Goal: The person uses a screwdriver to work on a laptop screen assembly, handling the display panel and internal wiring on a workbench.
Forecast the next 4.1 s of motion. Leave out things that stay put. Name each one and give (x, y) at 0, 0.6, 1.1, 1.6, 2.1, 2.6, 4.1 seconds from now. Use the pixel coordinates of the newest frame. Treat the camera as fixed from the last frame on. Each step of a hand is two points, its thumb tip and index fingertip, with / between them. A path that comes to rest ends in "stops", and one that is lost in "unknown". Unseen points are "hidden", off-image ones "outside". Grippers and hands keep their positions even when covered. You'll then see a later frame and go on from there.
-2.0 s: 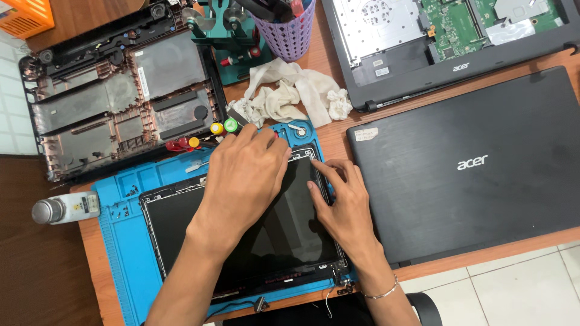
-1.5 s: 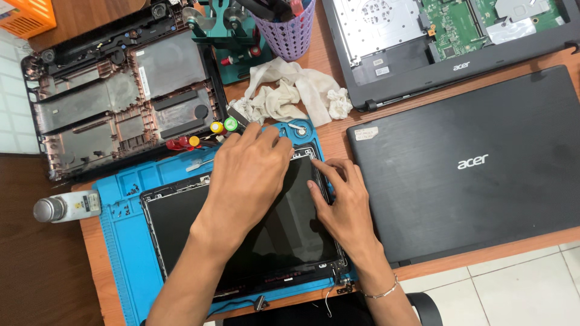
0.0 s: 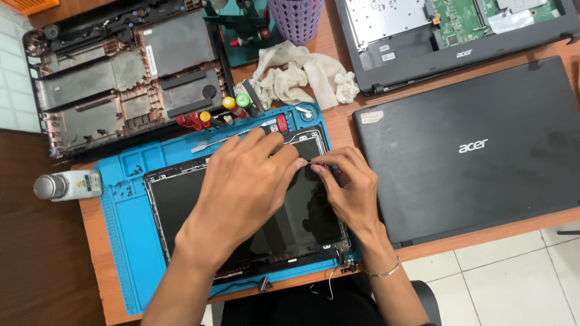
left hand: (299, 167)/(287, 164) (294, 148)/(285, 142) (294, 131)/(297, 124) (297, 138)/(302, 125) (299, 144)/(306, 124) (300, 146)/(307, 122) (315, 132)/(314, 122)
right hand: (316, 166)/(317, 159) (309, 171)/(322, 139) (316, 165)/(320, 143) (316, 165)/(320, 143) (316, 164)/(321, 144) (317, 165)/(324, 142) (319, 167)/(325, 147)

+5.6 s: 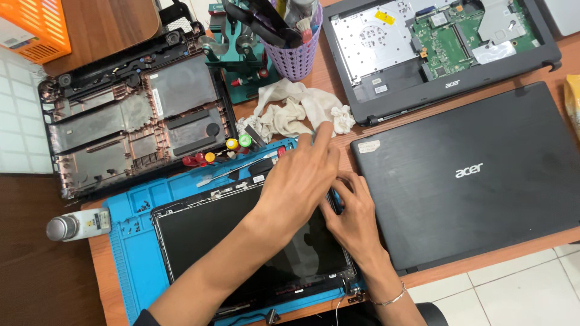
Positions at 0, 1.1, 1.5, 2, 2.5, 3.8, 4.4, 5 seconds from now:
lime green precision screwdriver: hidden hidden hidden hidden hidden (285, 172) (121, 288) (135, 317)
left hand: (311, 173)/(315, 155) (307, 161)/(303, 152) (310, 160)/(305, 150) (308, 160)/(301, 152) (313, 163)/(307, 155) (279, 180)/(284, 169) (109, 298)/(113, 292) (122, 325)/(130, 322)
right hand: (320, 198)/(325, 178) (321, 197)/(326, 177) (321, 196)/(326, 176) (320, 196)/(325, 175) (321, 198)/(326, 177) (312, 203)/(317, 177) (250, 243)/(249, 213) (205, 274)/(192, 249)

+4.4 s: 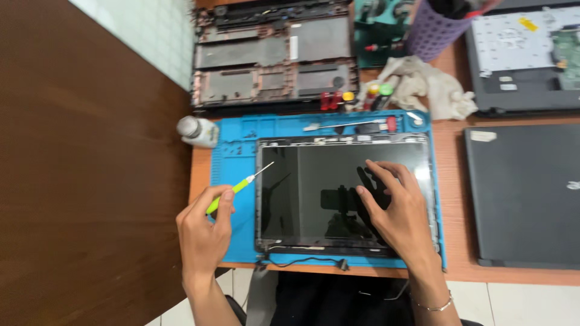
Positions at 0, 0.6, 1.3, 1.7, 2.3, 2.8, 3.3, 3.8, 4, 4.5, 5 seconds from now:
lime green precision screwdriver: (239, 187) (222, 225) (224, 211) (234, 203) (234, 198) (209, 171) (209, 146) (215, 145) (218, 145) (228, 152) (234, 154)
left hand: (230, 190)/(230, 188) (211, 226)/(215, 228) (218, 217)/(231, 222) (227, 209)/(242, 214) (227, 205)/(239, 211) (207, 177)/(199, 170) (204, 142)/(204, 144) (209, 139)/(210, 142) (213, 139)/(214, 143) (214, 143)/(219, 147) (219, 146)/(226, 150)
right hand: (360, 189)/(368, 161) (301, 206)/(298, 180) (326, 200)/(328, 193) (388, 196)/(403, 176) (400, 196)/(430, 163) (309, 172)/(312, 141) (263, 156)/(261, 128) (266, 159)/(264, 134) (267, 160)/(265, 134) (266, 162)/(264, 146) (276, 165)/(276, 160)

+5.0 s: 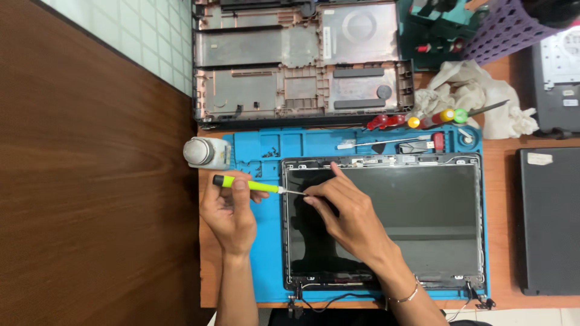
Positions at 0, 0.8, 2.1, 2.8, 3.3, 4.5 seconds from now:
lime green precision screwdriver: (257, 186) (310, 223) (493, 195) (491, 167) (496, 165) hidden
left hand: (240, 178)/(247, 179) (295, 220)/(292, 210) (504, 206)/(493, 188) (502, 173)/(492, 162) (507, 171)/(497, 161) (507, 184)/(503, 168)
right hand: (310, 199)/(309, 194) (368, 223)/(369, 220) (472, 212)/(499, 177) (474, 203)/(500, 172) stops

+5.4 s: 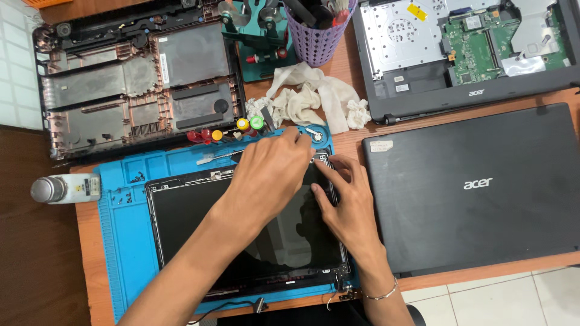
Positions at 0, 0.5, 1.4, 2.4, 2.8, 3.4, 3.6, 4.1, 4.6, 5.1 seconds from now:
left hand: (309, 152)/(297, 153) (301, 167)/(305, 152) (300, 171)/(303, 155) (304, 171)/(312, 154) (303, 172)/(311, 160) (306, 171)/(312, 154) (297, 165)/(301, 149) (297, 160)/(299, 155) (296, 159)/(302, 146) (294, 160)/(301, 143)

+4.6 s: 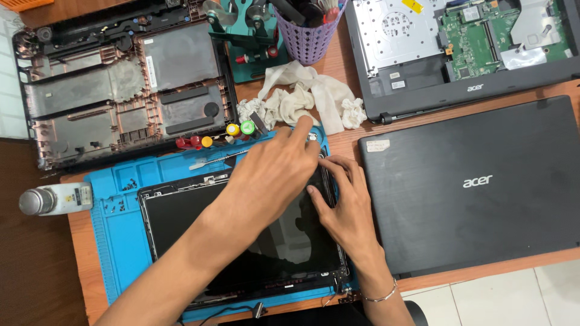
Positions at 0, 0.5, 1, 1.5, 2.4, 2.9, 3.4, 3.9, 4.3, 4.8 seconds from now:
left hand: (290, 165)/(296, 152) (288, 167)/(294, 149) (288, 170)/(294, 153) (297, 170)/(302, 158) (295, 164)/(294, 155) (307, 172)/(311, 161) (302, 161)/(302, 148) (312, 171)/(315, 162) (300, 168)/(304, 153) (299, 166)/(298, 151)

